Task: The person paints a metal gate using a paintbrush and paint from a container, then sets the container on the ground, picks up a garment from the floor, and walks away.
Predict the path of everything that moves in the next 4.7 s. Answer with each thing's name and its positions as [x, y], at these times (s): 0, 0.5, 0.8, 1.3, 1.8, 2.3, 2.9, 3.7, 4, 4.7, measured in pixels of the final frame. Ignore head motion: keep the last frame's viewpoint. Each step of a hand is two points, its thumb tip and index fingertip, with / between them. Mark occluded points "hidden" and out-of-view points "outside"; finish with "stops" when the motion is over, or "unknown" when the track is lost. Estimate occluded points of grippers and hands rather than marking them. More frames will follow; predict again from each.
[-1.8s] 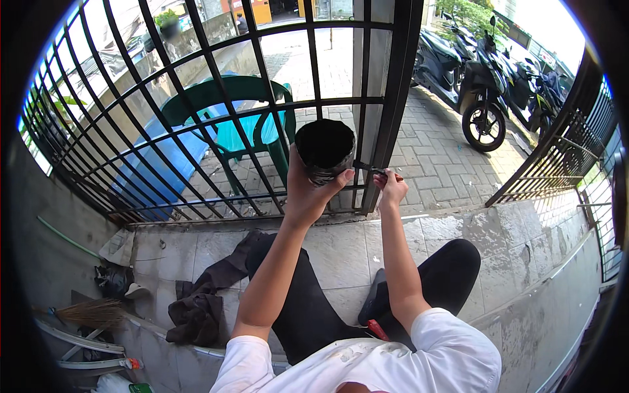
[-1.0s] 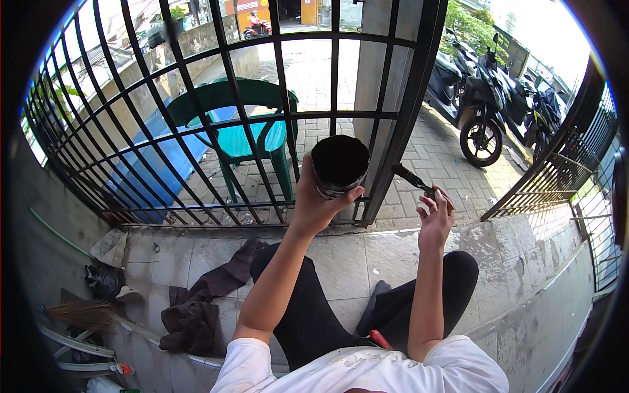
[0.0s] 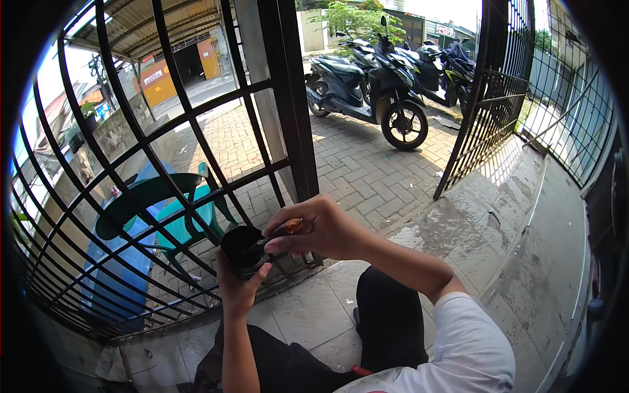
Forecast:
black paint container: [244, 252] [257, 258] [265, 257] [269, 253] [269, 255] [265, 254] [268, 256] [269, 262] [266, 262] [269, 269]
paintbrush with orange handle: [278, 233] [290, 243] [295, 244] [300, 241] [297, 242] [295, 245] [291, 250] [289, 237] [287, 260] [285, 288]
left hand: [269, 265]/[239, 242] [279, 275]/[250, 244] [286, 274]/[258, 242] [290, 270]/[259, 240] [291, 272]/[260, 241] [286, 272]/[254, 239] [290, 276]/[257, 238] [291, 279]/[255, 239] [291, 279]/[255, 238] [298, 283]/[251, 242]
right hand: [274, 248]/[270, 237] [285, 252]/[273, 245] [290, 250]/[281, 245] [294, 245]/[286, 241] [298, 245]/[288, 237] [292, 257]/[285, 240] [290, 263]/[283, 255] [284, 261]/[277, 245] [282, 280]/[280, 263] [289, 294]/[273, 283]

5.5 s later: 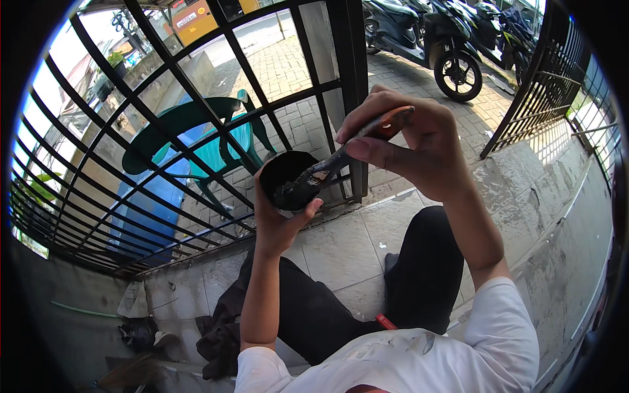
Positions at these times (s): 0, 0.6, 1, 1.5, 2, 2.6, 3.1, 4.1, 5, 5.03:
black paint container: [291, 181] [299, 184] [311, 181] [382, 203] [389, 219] [387, 212] [386, 212] [392, 221] [375, 196] [374, 197]
paintbrush with orange handle: [337, 161] [356, 149] [362, 153] [409, 177] [413, 178] [423, 180] [424, 177] [330, 161] [424, 167] [420, 165]
left hand: [319, 205]/[284, 164] [325, 208]/[295, 168] [332, 206]/[302, 162] [383, 232]/[368, 181] [387, 249]/[374, 200] [385, 243]/[368, 194] [383, 240]/[367, 190] [390, 254]/[368, 197] [382, 232]/[358, 180] [383, 231]/[358, 180]
right hand: [345, 158]/[343, 143] [367, 130]/[366, 134] [377, 135]/[375, 138] [414, 162]/[411, 157] [420, 157]/[424, 156] [428, 156]/[433, 155] [430, 154]/[433, 153] [328, 150]/[330, 147] [427, 152]/[431, 143] [427, 152]/[431, 143]

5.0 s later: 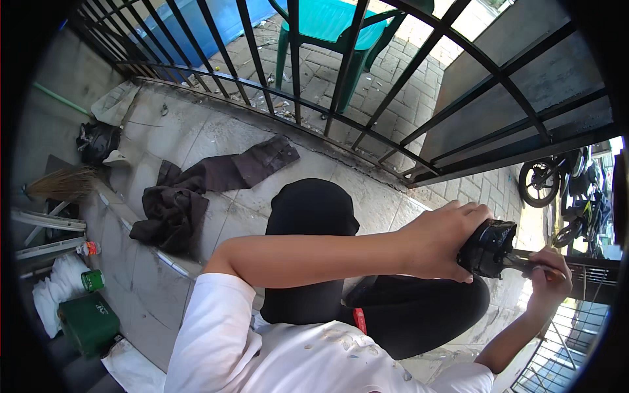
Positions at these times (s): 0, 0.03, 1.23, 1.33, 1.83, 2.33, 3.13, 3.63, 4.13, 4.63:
black paint container: [487, 248] [486, 247] [487, 241] [487, 246] [481, 257] [495, 225] [146, 321] [159, 339] [154, 335] hidden
paintbrush with orange handle: [524, 264] [523, 260] [507, 274] [507, 277] [504, 288] [531, 292] [136, 318] [147, 336] [141, 335] hidden
dark brown garment: [192, 196] [192, 196] [192, 196] [192, 196] [192, 196] [192, 196] [192, 196] [192, 196] [192, 196] [272, 158]
left hand: [463, 277]/[487, 218] [463, 277]/[488, 218] [460, 261]/[490, 196] [460, 266]/[494, 204] [449, 279]/[481, 231] [476, 264]/[494, 171] [146, 310]/[146, 329] [161, 326]/[163, 348] [182, 220]/[160, 215] [246, 162]/[253, 146]
right hand: [541, 265]/[541, 255] [540, 265]/[541, 255] [505, 268]/[505, 243] [507, 270]/[506, 246] [526, 284]/[521, 283] [524, 255]/[510, 264] [476, 194]/[464, 188] [471, 204]/[461, 194] [462, 240]/[457, 224] [408, 248]/[410, 228]

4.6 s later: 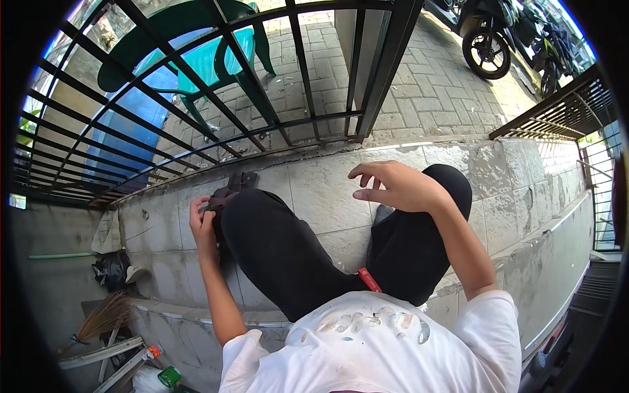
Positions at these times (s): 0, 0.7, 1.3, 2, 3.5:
dark brown garment: [226, 199] [290, 189] [323, 197] [526, 334] outside
left hand: [211, 215]/[208, 201] [357, 193]/[362, 163] [345, 152]/[350, 138] [165, 157]/[172, 170] [345, 152]/[342, 151]
right hand: [351, 196]/[350, 178] [298, 185]/[296, 177] [317, 171]/[326, 185] [551, 366]/[530, 362] outside

